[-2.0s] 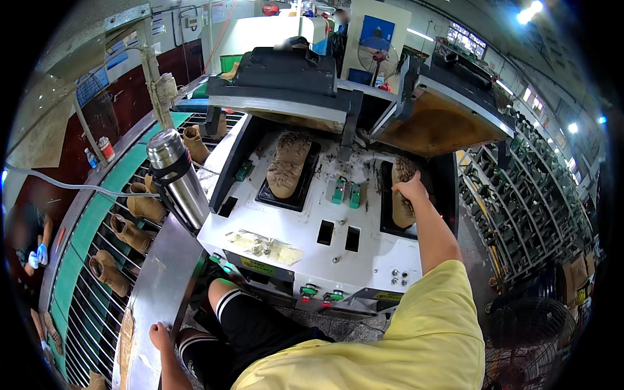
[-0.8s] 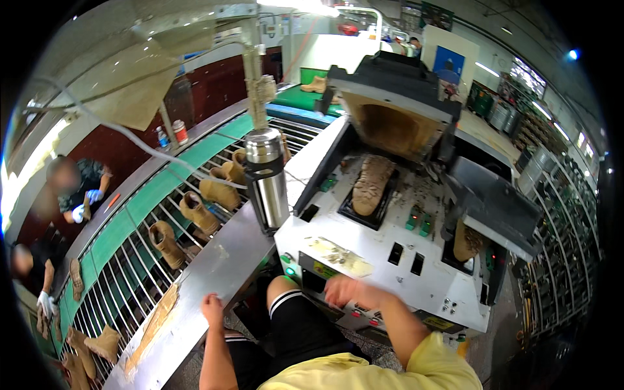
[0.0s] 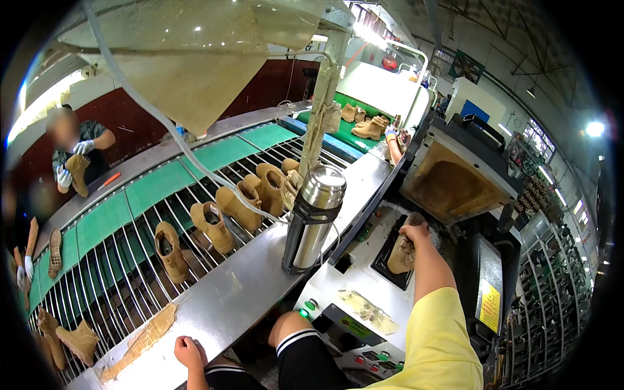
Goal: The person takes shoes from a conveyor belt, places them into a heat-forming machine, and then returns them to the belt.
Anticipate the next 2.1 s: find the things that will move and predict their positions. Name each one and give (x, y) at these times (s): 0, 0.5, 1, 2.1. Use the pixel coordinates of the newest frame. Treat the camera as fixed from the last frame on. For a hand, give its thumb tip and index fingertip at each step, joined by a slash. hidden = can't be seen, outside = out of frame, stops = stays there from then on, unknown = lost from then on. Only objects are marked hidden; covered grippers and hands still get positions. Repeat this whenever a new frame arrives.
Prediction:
tan suede boot: (406, 246) (431, 256) (252, 344) (146, 273)
left hand: (186, 339)/(189, 340) (247, 339)/(249, 335) (227, 377)/(236, 348) (171, 307)/(157, 299)
right hand: (402, 230)/(429, 220) (454, 229)/(455, 217) (282, 353)/(296, 312) (329, 353)/(330, 352)

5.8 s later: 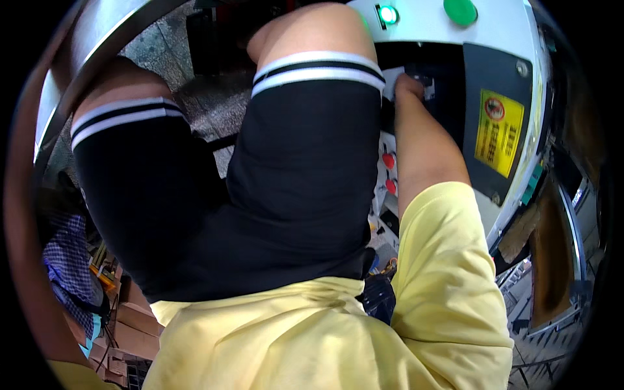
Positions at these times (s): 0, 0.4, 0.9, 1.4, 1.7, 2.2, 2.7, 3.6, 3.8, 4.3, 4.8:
right hand: (398, 73)/(405, 79) (389, 86)/(396, 89) (399, 58)/(416, 60) (386, 69)/(391, 71) (364, 78)/(367, 78) (559, 162)/(569, 158) (520, 85)/(518, 80) (511, 86)/(506, 84) (510, 87)/(505, 88) (514, 90)/(508, 82) (534, 195)/(542, 200)

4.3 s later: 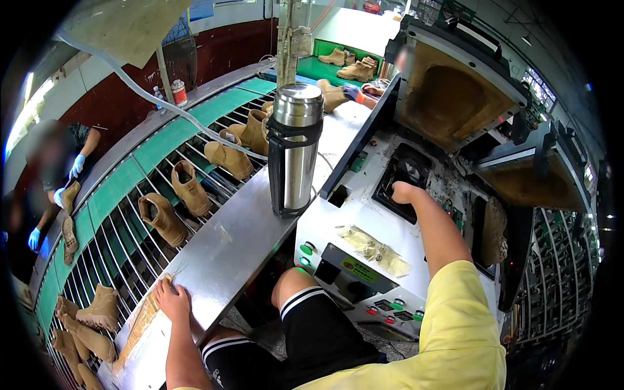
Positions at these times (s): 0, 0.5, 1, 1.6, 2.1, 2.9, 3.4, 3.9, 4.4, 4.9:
tan suede boot: (493, 232) (500, 230) (491, 235) (448, 274) (164, 299) (146, 239) stops
tan suede boot: (99, 309) (99, 309) (99, 309) (99, 309) (99, 309) (99, 309) (113, 296) (121, 311) (281, 315) (510, 248)
left hand: (178, 288)/(167, 280) (173, 287)/(164, 279) (217, 310)/(220, 307) (395, 341)/(402, 310) (171, 327)/(173, 310) (122, 285)/(111, 288) (116, 297)/(113, 313) (119, 336)/(127, 319) (226, 335)/(240, 338) (164, 329)/(170, 331)
right hand: (398, 199)/(395, 197) (472, 215)/(483, 203) (492, 224)/(507, 214) (451, 270)/(456, 250) (254, 306)/(254, 297) (265, 298)/(268, 298) (267, 296)/(271, 296) (254, 293)/(254, 293) (321, 294)/(284, 292) (513, 251)/(538, 231)

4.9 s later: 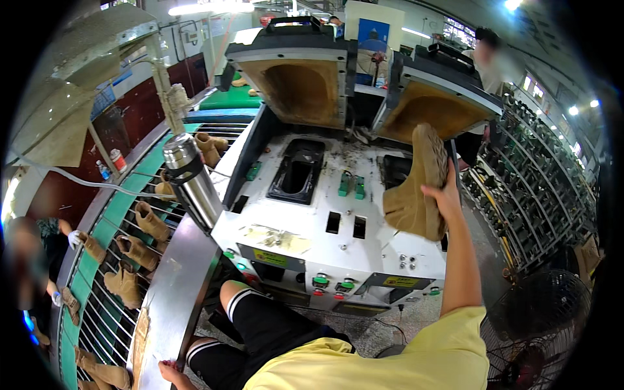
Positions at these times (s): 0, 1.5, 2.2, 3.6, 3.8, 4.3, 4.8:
tan suede boot: (419, 187) (408, 181) hidden hidden hidden hidden hidden
tan suede boot: (105, 372) (105, 372) (105, 372) (151, 387) (184, 370) (222, 350) (207, 314)
left hand: (158, 360)/(164, 361) (351, 297)/(354, 295) (158, 386)/(159, 383) outside outside/(195, 387) (167, 337)/(177, 333) (187, 376)/(194, 375)
right hand: (424, 189)/(451, 159) (446, 288)/(437, 285) (222, 288)/(225, 287) (180, 328)/(182, 338) (159, 322)/(154, 344) (207, 319)/(205, 347) (222, 293)/(209, 305)

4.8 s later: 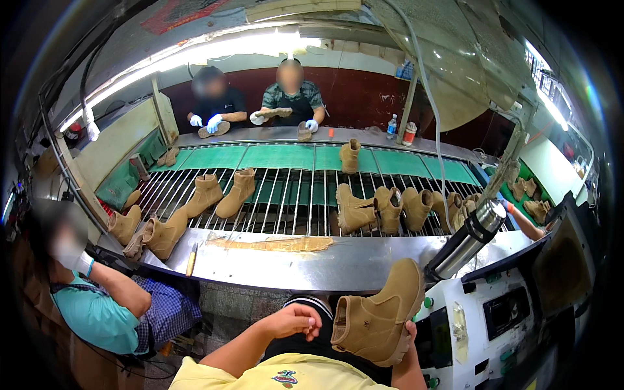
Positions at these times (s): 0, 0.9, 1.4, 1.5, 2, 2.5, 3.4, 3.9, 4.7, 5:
tan suede boot: hidden hidden hidden hidden hidden hidden outside outside (445, 321) (324, 241)
tan suede boot: (380, 314) (392, 304) (511, 315) (523, 315) (512, 317) (511, 311) (501, 309) hidden hidden hidden
left hand: (315, 320)/(318, 325) (359, 308)/(366, 294) (321, 271)/(321, 272) (311, 271)/(311, 272) (309, 273)/(307, 274) (310, 271)/(308, 273) (355, 276)/(356, 278) (321, 274)/(320, 277) (381, 327)/(403, 306) (299, 251)/(310, 243)
right hand: (411, 322)/(387, 311) (399, 318)/(422, 295) (523, 309)/(539, 309) (534, 302)/(551, 308) (518, 299)/(526, 309) (513, 301)/(524, 309) unknown

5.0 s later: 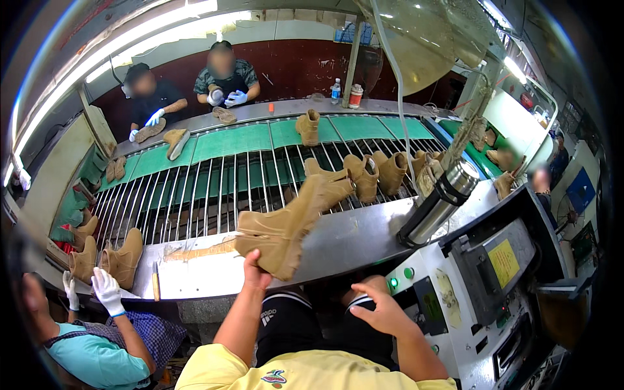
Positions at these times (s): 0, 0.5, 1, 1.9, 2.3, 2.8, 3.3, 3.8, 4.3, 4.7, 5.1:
tan suede boot: (283, 232) (266, 188) (282, 189) stops
tan suede boot: (308, 128) (308, 128) (308, 128) (307, 130) (319, 155) (359, 277) (381, 339) (430, 365) (519, 363) (527, 345) (523, 346)
left hand: (258, 251)/(268, 237) (277, 201)/(264, 193) (323, 227)/(314, 232) (331, 228)/(321, 234) (331, 226)/(324, 235) (327, 248)/(351, 253) (377, 296)/(411, 303) (447, 323)/(456, 335) (316, 284)/(315, 284) (279, 267)/(275, 256) (280, 263)/(271, 250)
right hand: (354, 310)/(356, 288) (347, 289)/(347, 284) (327, 198)/(330, 187) (310, 122)/(316, 121) (333, 132)/(336, 135) (366, 277)/(373, 279) (416, 342)/(387, 339) (431, 388)/(417, 369) (518, 376)/(534, 367) (537, 339)/(545, 337) (530, 342)/(542, 343)

